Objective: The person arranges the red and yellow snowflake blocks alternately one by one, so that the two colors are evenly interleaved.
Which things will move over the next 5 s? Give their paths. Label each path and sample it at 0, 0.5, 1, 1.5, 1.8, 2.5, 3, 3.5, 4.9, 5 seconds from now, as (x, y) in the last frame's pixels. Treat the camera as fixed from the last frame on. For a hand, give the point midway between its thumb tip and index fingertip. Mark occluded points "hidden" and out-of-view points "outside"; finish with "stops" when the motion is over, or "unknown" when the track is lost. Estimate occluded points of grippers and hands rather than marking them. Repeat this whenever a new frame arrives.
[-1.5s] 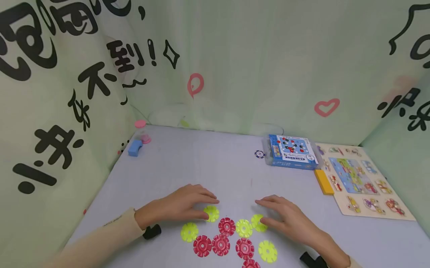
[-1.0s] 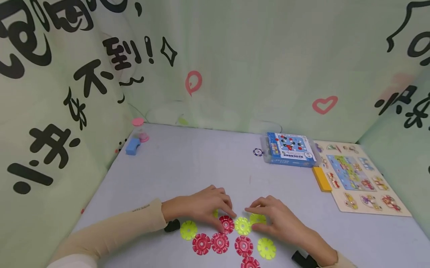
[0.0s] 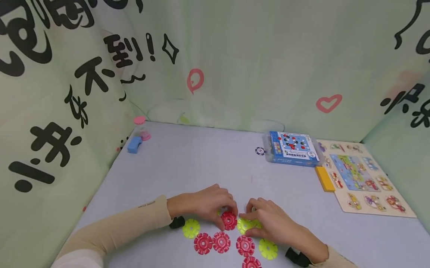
red snowflake block: (229, 220) (228, 221) (210, 183) (181, 158) stops
yellow snowflake block: (245, 225) (245, 225) (244, 224) (245, 223) (244, 223) (243, 222) (244, 223) (229, 181) (195, 159) (195, 159)
left hand: (236, 222) (235, 222) (216, 183) (189, 159) stops
right hand: (247, 224) (247, 224) (246, 223) (247, 223) (244, 222) (243, 222) (244, 224) (230, 182) (207, 167) (214, 176)

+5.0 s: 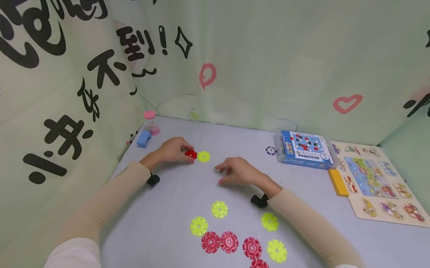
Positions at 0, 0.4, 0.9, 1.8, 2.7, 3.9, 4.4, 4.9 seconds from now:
red snowflake block: (229, 242) (229, 242) (229, 242) (227, 248) (225, 251) (230, 249) (221, 156) (217, 158)
left hand: (201, 155) (211, 157) stops
right hand: (223, 175) (241, 227) (234, 245) (228, 249) (227, 249) (231, 247) (225, 159) (226, 159)

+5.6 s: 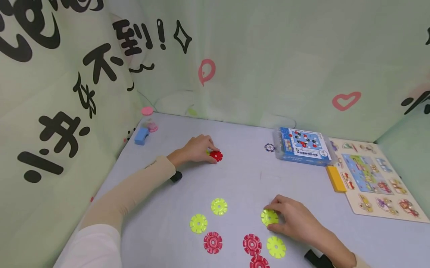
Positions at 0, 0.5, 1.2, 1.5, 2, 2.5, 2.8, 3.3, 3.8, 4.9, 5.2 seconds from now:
yellow snowflake block: (269, 217) (264, 202) (230, 157) (229, 157) (230, 158) (230, 158) (230, 158) (230, 158) (230, 158) (234, 157) (234, 157)
red snowflake block: (252, 244) (252, 244) (252, 244) (252, 244) (252, 244) (252, 243) (252, 237) (250, 237) (246, 166) (243, 161) (243, 161)
left hand: (223, 156) (223, 156) (223, 156) (223, 156) (233, 158) (235, 159) (235, 159) (235, 159) (235, 159) (243, 160) (248, 161)
right hand: (269, 217) (264, 201) (233, 158) (233, 158) (252, 226) (253, 243) (253, 240) (250, 237) (249, 167) (234, 197) (223, 212)

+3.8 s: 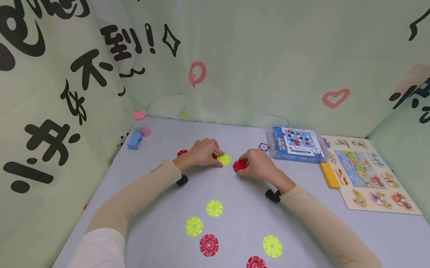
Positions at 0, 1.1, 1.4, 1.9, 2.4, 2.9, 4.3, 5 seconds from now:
yellow snowflake block: (214, 208) (214, 208) (214, 210) (221, 213) (255, 163) (251, 162) stops
red snowflake block: (256, 264) (256, 264) (256, 264) (256, 264) (256, 264) (256, 264) (256, 264) (263, 224)
left hand: (229, 159) (237, 160) (242, 161) (242, 162) (242, 161) (242, 161) (256, 164) (256, 164)
right hand: (243, 167) (228, 197) (217, 213) (223, 213) (256, 164) (253, 163) (251, 267) (261, 223)

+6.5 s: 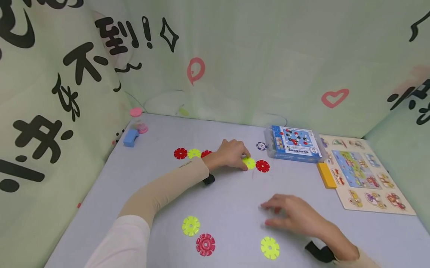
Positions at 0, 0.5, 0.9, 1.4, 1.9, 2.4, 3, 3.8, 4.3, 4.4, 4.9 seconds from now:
yellow snowflake block: (270, 248) (270, 247) (273, 244) (279, 169) stops
red snowflake block: (206, 244) (206, 244) (206, 244) (206, 244) (206, 244) (206, 244) (206, 245) (208, 246) (216, 245) (224, 240) (295, 175)
left hand: (255, 163) (268, 165) (267, 165) (267, 165) (267, 166) (271, 166) (277, 168) stops
right hand: (267, 213) (266, 250) (269, 242) (279, 169) (277, 169) (237, 223) (214, 250) (211, 244) (222, 244) (229, 240) (295, 176)

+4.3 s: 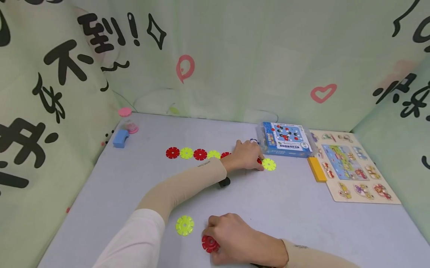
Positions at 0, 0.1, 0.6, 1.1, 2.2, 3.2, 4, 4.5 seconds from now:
red snowflake block: (210, 243) (218, 237) (286, 171) (283, 166) stops
yellow snowflake block: (185, 226) (185, 226) (185, 226) (185, 226) (185, 226) (187, 236) (254, 213) (303, 167)
left hand: (269, 164) (270, 164) (269, 164) (269, 164) (271, 164) (272, 163) (272, 164) (279, 163)
right hand: (216, 242) (223, 237) (287, 171) (286, 166) (225, 215) (195, 235) (255, 213) (305, 169)

